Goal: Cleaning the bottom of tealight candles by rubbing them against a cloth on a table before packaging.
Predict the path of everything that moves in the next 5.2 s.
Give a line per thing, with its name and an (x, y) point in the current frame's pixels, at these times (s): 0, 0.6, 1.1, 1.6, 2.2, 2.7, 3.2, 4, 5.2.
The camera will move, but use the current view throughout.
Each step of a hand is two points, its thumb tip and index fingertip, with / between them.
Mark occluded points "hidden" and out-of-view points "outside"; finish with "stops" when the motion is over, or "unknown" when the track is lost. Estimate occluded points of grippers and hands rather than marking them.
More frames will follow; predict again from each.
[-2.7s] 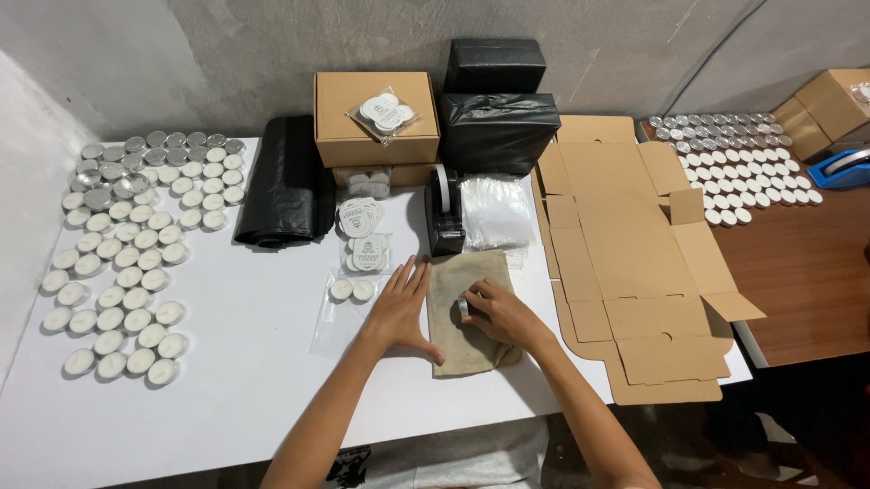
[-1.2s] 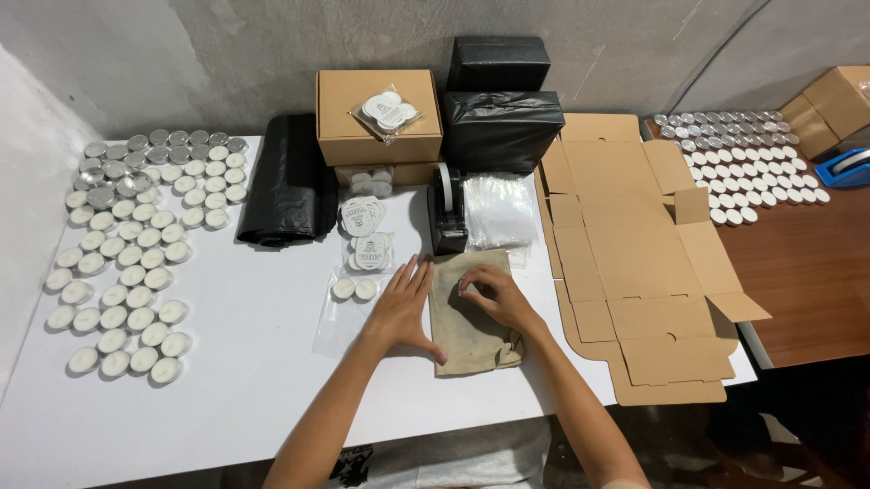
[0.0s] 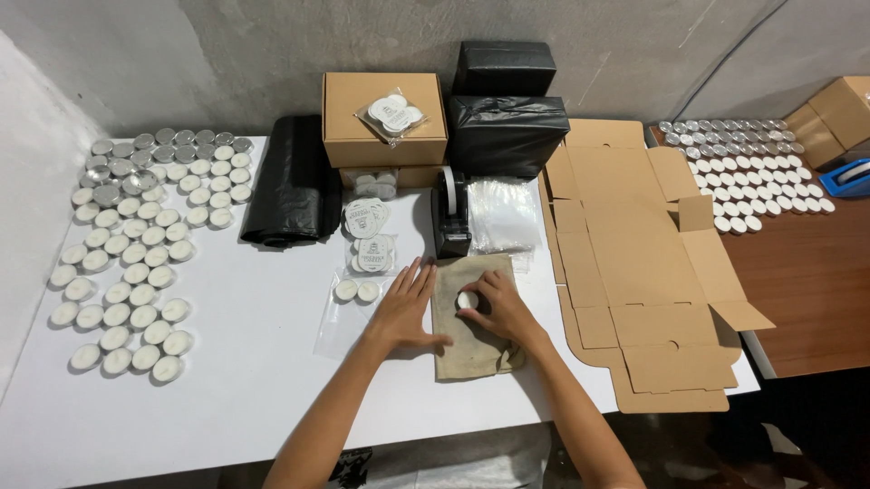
left hand: (459, 349)/(437, 271) (421, 290)/(445, 282) (419, 288)/(438, 279) (420, 284)/(444, 285) (422, 292)/(447, 285) (418, 288)/(437, 275) (416, 290)/(442, 286) (418, 290)/(432, 270) (435, 299)/(448, 283)
right hand: (460, 310)/(465, 290) (460, 303)/(468, 284) (463, 299)/(472, 282) (454, 325)/(460, 301) (456, 311)/(461, 291) (451, 324)/(456, 302) stops

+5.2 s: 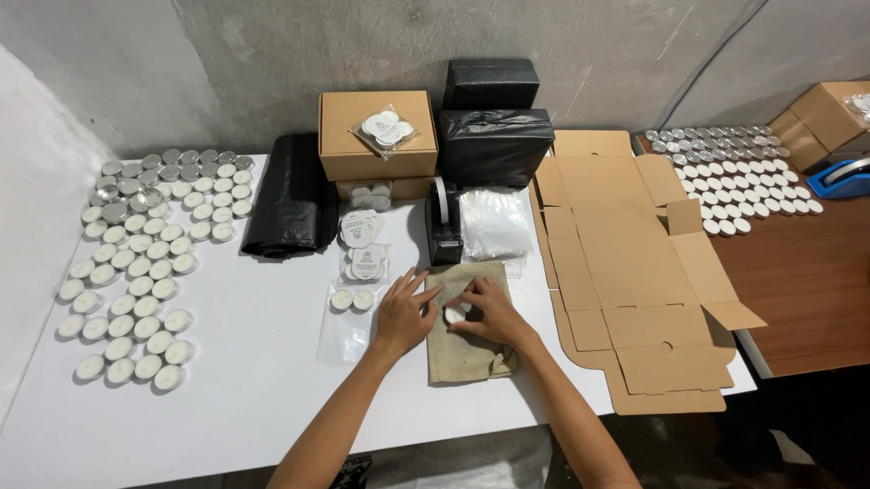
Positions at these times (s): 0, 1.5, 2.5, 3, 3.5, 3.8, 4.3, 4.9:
white tealight candle in metal cup: (455, 312) (401, 365) (380, 338) (371, 334) (374, 330) (377, 322) stops
small clear plastic bag: (349, 323) (369, 326) stops
left hand: (429, 305)/(442, 289) (372, 346)/(364, 340) (364, 347)/(371, 344) (356, 351)/(362, 341) (364, 340)/(361, 337) (362, 339)/(367, 333) (355, 342)/(368, 332) (370, 342)/(358, 316)
right hand: (447, 329)/(452, 306) (400, 379)/(396, 354) (391, 356)/(388, 340) (382, 369)/(379, 341) (380, 370)/(375, 341) (378, 370)/(376, 330) (402, 348)/(405, 326) (395, 351)/(388, 331)

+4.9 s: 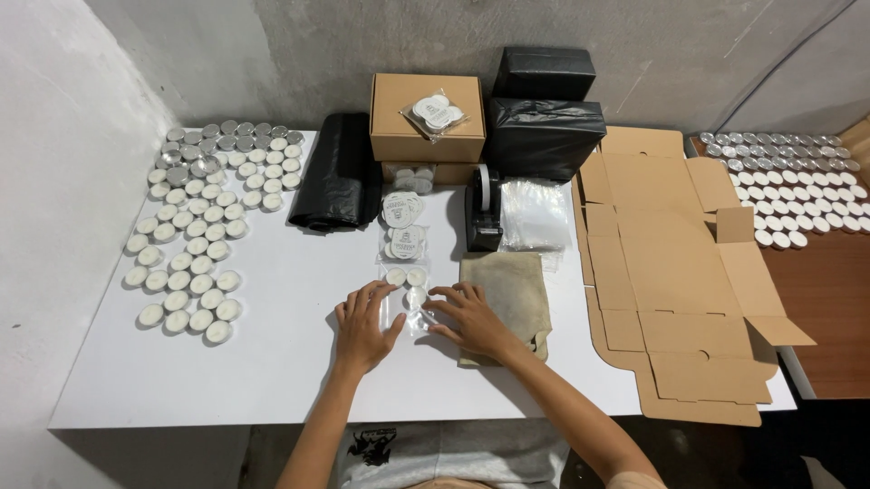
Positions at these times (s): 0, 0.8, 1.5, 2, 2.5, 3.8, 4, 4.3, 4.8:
white tealight candle in metal cup: (237, 228) (237, 228) (259, 232) (299, 243) (408, 254) (501, 277) (499, 276) (510, 269) (507, 274)
left hand: (406, 316)/(395, 291) (387, 303)/(369, 279) (280, 241)/(253, 232) (305, 248)/(286, 232) (403, 267)/(393, 238) (497, 332)/(480, 261) (495, 332)/(480, 261) (492, 336)/(479, 260) (488, 346)/(480, 261)
right hand: (429, 328)/(423, 308) (459, 290)/(479, 267) (457, 290)/(481, 264) (494, 297)/(499, 268) (504, 288)/(516, 261) (485, 299)/(490, 276) (481, 298)/(485, 279) (492, 292)/(498, 275) (493, 299)/(501, 291)

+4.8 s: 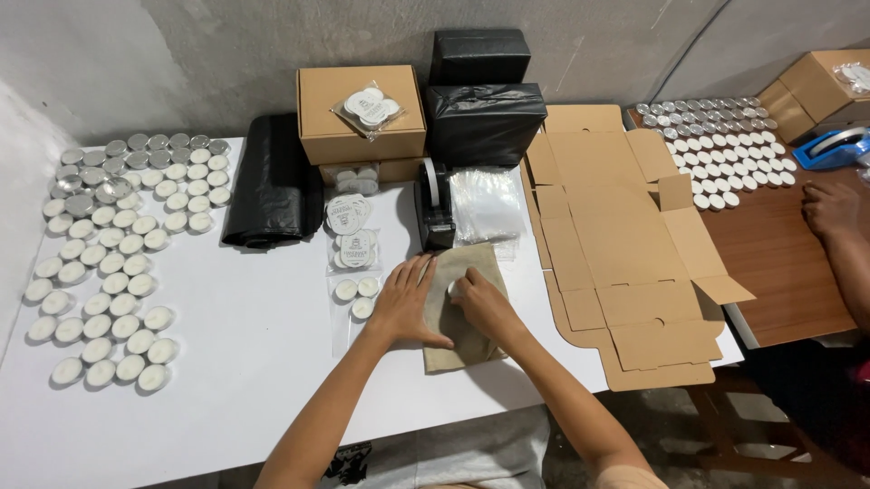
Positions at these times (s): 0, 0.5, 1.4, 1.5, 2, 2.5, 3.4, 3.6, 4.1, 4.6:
white tealight candle in metal cup: (455, 289) (459, 313) (456, 301) (454, 282) (457, 313) (450, 273) (452, 294) (455, 309) (450, 281) (450, 284)
right hand: (454, 297)/(461, 288) (458, 325)/(464, 309) (454, 310)/(461, 294) (452, 292)/(460, 277) (456, 329)/(461, 308) (446, 285)/(456, 270) (453, 308)/(463, 291) (459, 324)/(468, 311) (447, 293)/(462, 280) (449, 294)/(460, 281)

